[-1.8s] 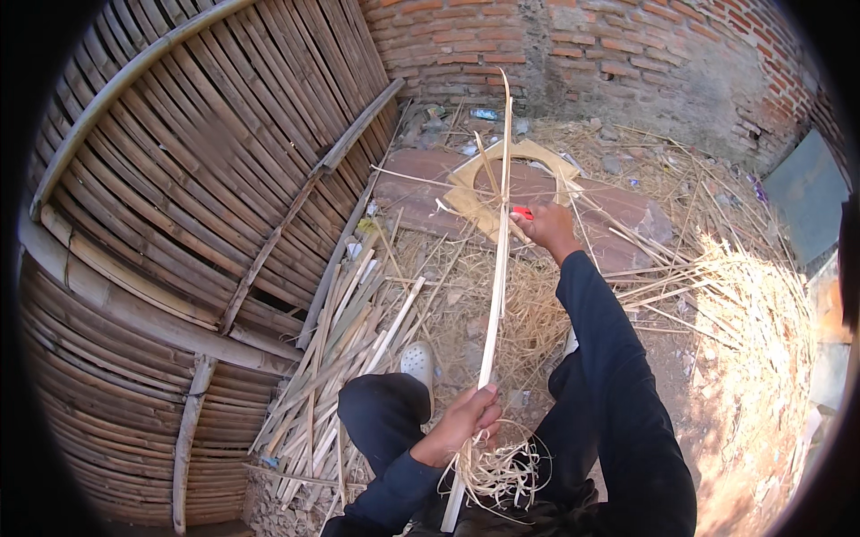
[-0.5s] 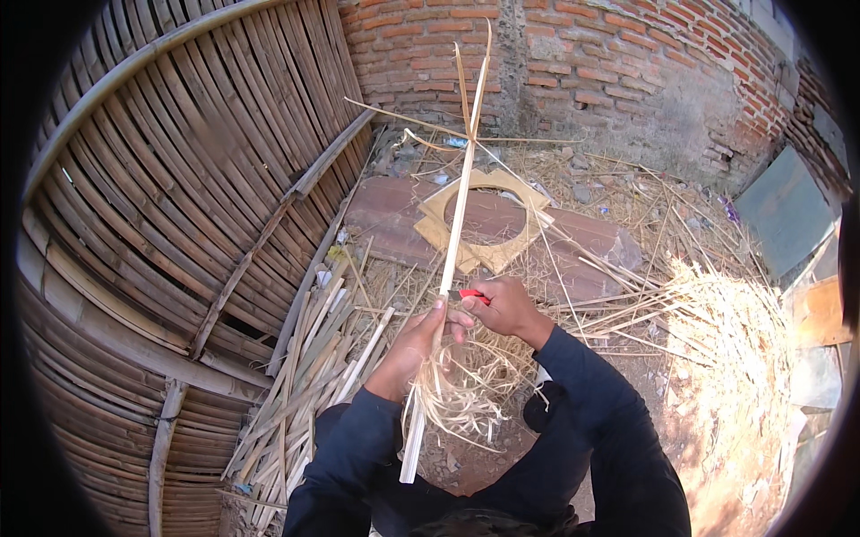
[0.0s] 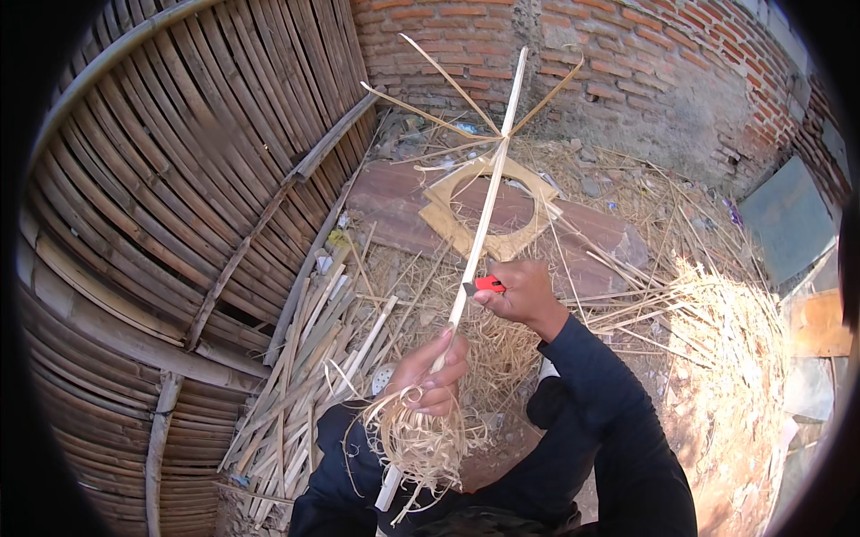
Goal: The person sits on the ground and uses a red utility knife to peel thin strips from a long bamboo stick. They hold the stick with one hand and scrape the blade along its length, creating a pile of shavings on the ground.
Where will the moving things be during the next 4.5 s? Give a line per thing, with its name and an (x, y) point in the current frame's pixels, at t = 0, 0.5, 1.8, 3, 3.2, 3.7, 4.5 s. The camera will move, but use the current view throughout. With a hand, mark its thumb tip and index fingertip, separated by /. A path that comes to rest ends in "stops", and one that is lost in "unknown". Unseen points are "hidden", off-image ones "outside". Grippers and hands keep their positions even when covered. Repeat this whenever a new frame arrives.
long bamboo stick with curled shavings: (473, 263) (492, 285) (478, 282) (469, 267) (480, 268) (515, 307) (456, 275)
red utility knife: (490, 285) (528, 241) (525, 268) (484, 298) (493, 295) (568, 230) (480, 294)
left hand: (444, 332)/(448, 358) (466, 355)/(470, 385) (466, 360)/(458, 380) (479, 382)/(449, 387) (483, 387)/(453, 391) (499, 406)/(476, 409) (478, 370)/(457, 368)
right hand: (469, 302)/(494, 289) (509, 245)/(526, 254) (537, 237)/(523, 280) (464, 315)/(489, 299) (473, 311)/(502, 290) (554, 220)/(560, 234) (465, 301)/(497, 294)

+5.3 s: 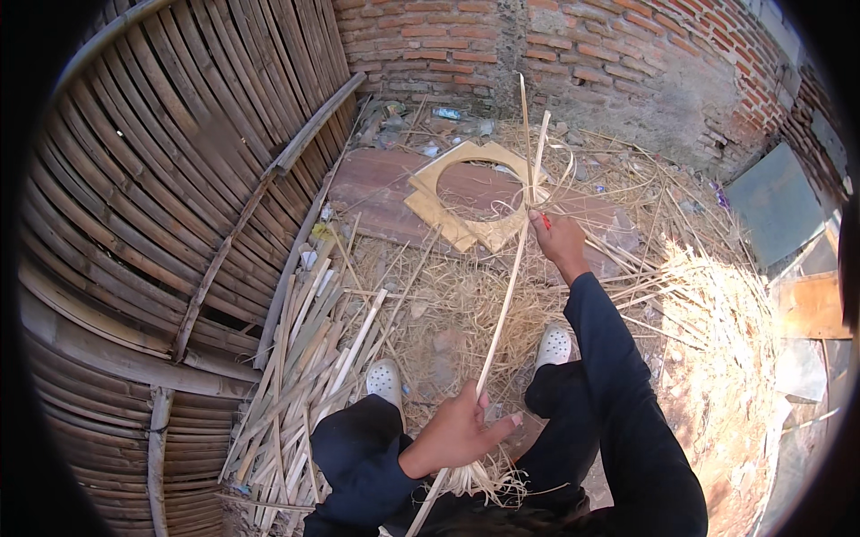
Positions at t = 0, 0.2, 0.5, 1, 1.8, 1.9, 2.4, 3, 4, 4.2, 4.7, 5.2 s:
long bamboo stick with curled shavings: (505, 309) (495, 305) (480, 283) (474, 271) (489, 285) (480, 276) (478, 256) (506, 287) (484, 270) (492, 286) (491, 279) (487, 288)
red utility knife: (544, 222) (538, 214) (509, 266) (491, 291) (528, 237) (501, 269) (496, 291) (541, 214) (488, 337) (511, 282) (493, 345) (505, 293)
left hand: (515, 419)/(481, 410) (502, 398)/(477, 398) (484, 388)/(463, 393) (491, 392)/(466, 383) (480, 368)/(474, 386) (470, 361)/(469, 377) (472, 373)/(458, 380) (497, 410)/(477, 408) (468, 395)/(459, 396) (474, 400)/(461, 400) (476, 402)/(465, 402) (489, 410)/(472, 410)
right hand: (526, 214)/(540, 230) (527, 208)/(536, 235) (490, 267)/(515, 284) (472, 308)/(503, 292) (512, 235)/(528, 253) (486, 278)/(512, 281) (473, 314)/(505, 299) (525, 212)/(539, 226) (472, 344)/(506, 319) (485, 309)/(517, 297) (477, 355)/(505, 331) (489, 302)/(515, 294)

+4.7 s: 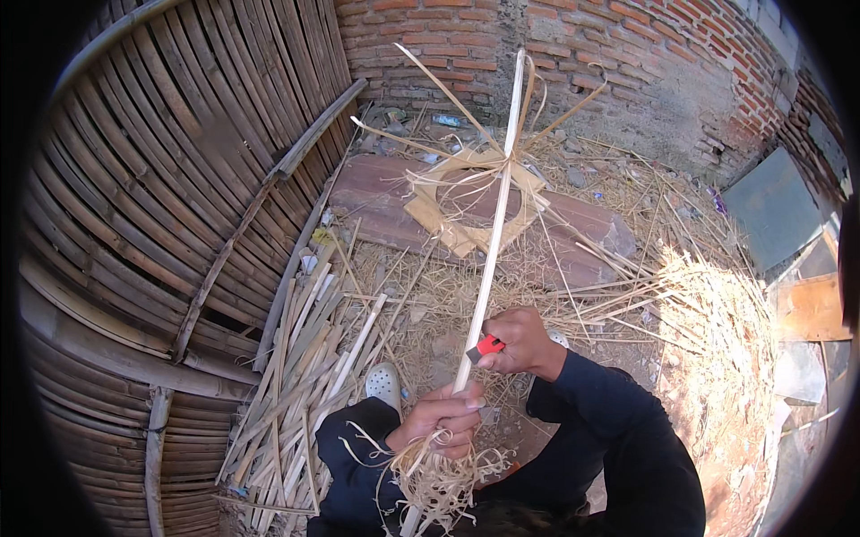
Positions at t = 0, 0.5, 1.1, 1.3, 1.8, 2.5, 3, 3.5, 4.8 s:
long bamboo stick with curled shavings: (486, 282) (483, 290) (496, 299) (519, 311) (444, 280) (460, 274) (473, 281) (517, 320) (464, 295)
red utility knife: (489, 346) (500, 296) (526, 249) (559, 226) (462, 349) (477, 321) (492, 295) (563, 232) (482, 295)
left hand: (473, 401)/(462, 402) (486, 409)/(470, 409) (493, 429)/(470, 429) (503, 435)/(480, 436) (465, 381)/(451, 391) (477, 398)/(451, 396) (485, 417)/(460, 409) (508, 428)/(486, 426) (486, 402)/(465, 393)
right hand: (474, 356)/(501, 333) (485, 305)/(510, 297) (510, 252)/(527, 257) (544, 218)/(553, 233) (450, 359)/(477, 339) (462, 342)/(495, 312) (477, 297)/(504, 291) (546, 224)/(555, 236) (467, 303)/(496, 300)

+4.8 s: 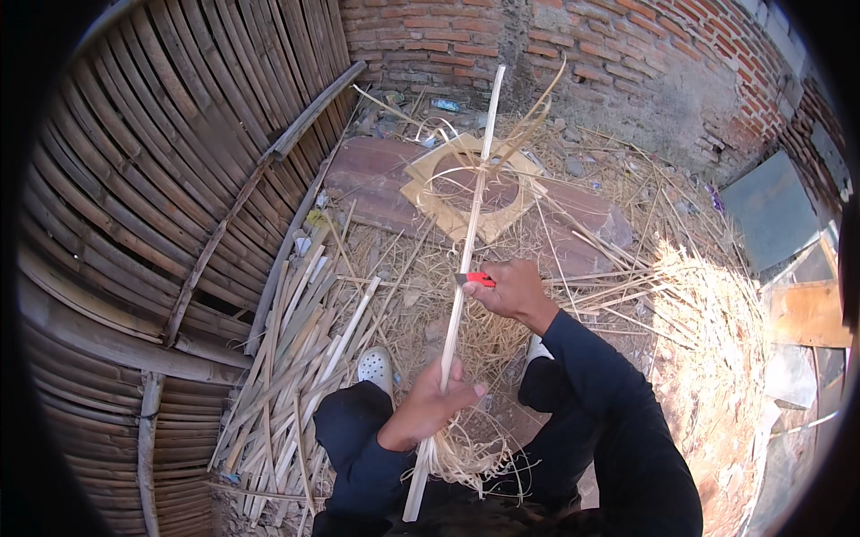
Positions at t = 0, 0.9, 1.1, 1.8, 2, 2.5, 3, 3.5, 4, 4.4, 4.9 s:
long bamboo stick with curled shavings: (462, 278) (492, 310) (467, 302) (454, 299) (445, 292) (452, 293) (468, 311) (442, 283) (465, 277) (498, 300) (490, 288)
red utility knife: (480, 279) (537, 221) (508, 241) (489, 243) (459, 302) (477, 261) (512, 217) (464, 306) (493, 250) (544, 214) (539, 240)
left hand: (481, 389)/(460, 379) (496, 412)/(477, 400) (481, 386)/(473, 374) (472, 392)/(457, 368) (463, 395)/(447, 371) (471, 405)/(455, 377) (475, 412)/(467, 388) (454, 402)/(443, 379) (474, 408)/(461, 383) (490, 424)/(479, 400) (484, 394)/(476, 380)
right hand: (464, 287)/(493, 285) (525, 214)/(538, 230) (489, 240)/(507, 258) (467, 255)/(489, 258) (446, 304)/(473, 301) (463, 263)/(488, 262) (496, 217)/(516, 241) (445, 325)/(474, 309) (474, 256)/(501, 255) (529, 207)/(540, 218) (519, 236)/(536, 259)

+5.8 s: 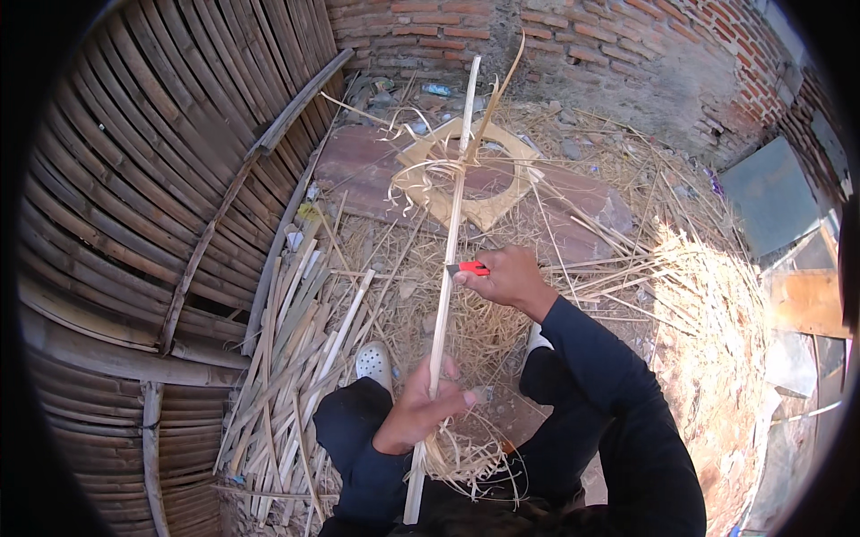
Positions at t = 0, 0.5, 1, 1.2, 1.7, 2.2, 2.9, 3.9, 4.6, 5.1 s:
long bamboo stick with curled shavings: (447, 275) (451, 289) (449, 302) (425, 285) (452, 294) (457, 279) (448, 277) (440, 274) (450, 277) (469, 292)
red utility knife: (473, 268) (482, 244) (488, 234) (443, 327) (478, 255) (485, 250) (472, 286) (453, 319) (466, 299) (496, 239)
left hand: (471, 396)/(453, 375) (469, 425)/(450, 401) (460, 413)/(446, 396) (452, 404)/(433, 389) (471, 417)/(446, 400) (477, 418)/(456, 396) (471, 393)/(454, 376) (468, 398)/(442, 376) (477, 414)/(451, 388) (482, 428)/(458, 404)
right hand: (456, 282)/(485, 277) (464, 250)/(490, 248) (469, 239)/(494, 249) (429, 340)/(462, 324) (455, 276)/(485, 272) (464, 266)/(493, 258) (456, 299)/(483, 296) (437, 338)/(465, 318) (453, 310)/(483, 293) (473, 253)/(500, 255)

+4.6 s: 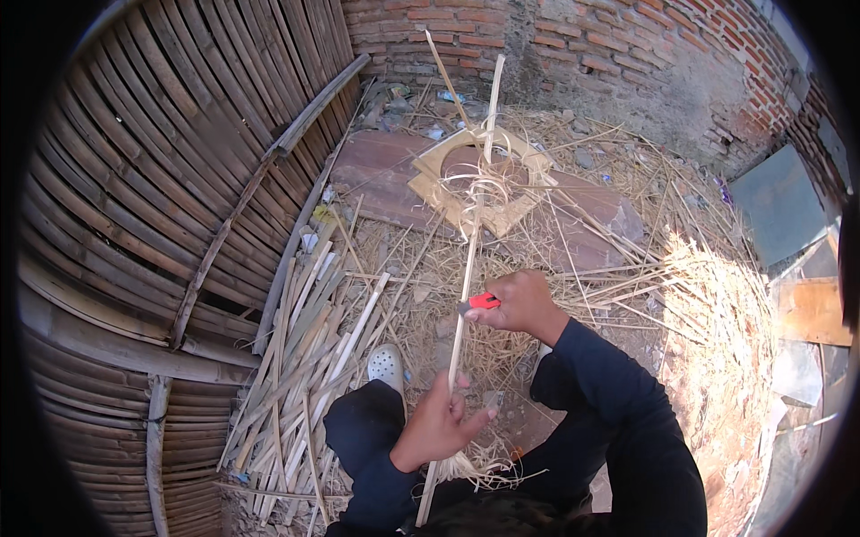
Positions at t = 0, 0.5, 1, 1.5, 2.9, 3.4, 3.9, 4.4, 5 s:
long bamboo stick with curled shavings: (468, 279) (486, 294) (470, 298) (453, 268) (491, 304) (452, 281) (465, 286) (460, 275) (479, 285)
red utility knife: (482, 302) (511, 244) (498, 254) (469, 309) (531, 220) (466, 328) (489, 272) (480, 286) (514, 244)
left hand: (492, 415)/(467, 389) (496, 429)/(472, 405) (484, 404)/(470, 379) (483, 405)/(469, 369) (498, 422)/(484, 397) (455, 383)/(468, 371) (480, 413)/(468, 386) (484, 419)/(466, 391) (481, 412)/(478, 383)
right hand: (470, 312)/(498, 297) (489, 257)/(515, 260) (484, 258)/(504, 266) (456, 312)/(488, 297) (516, 214)/(538, 231) (451, 348)/(478, 327) (468, 293)/(503, 287) (465, 294)/(500, 283) (496, 250)/(521, 264)

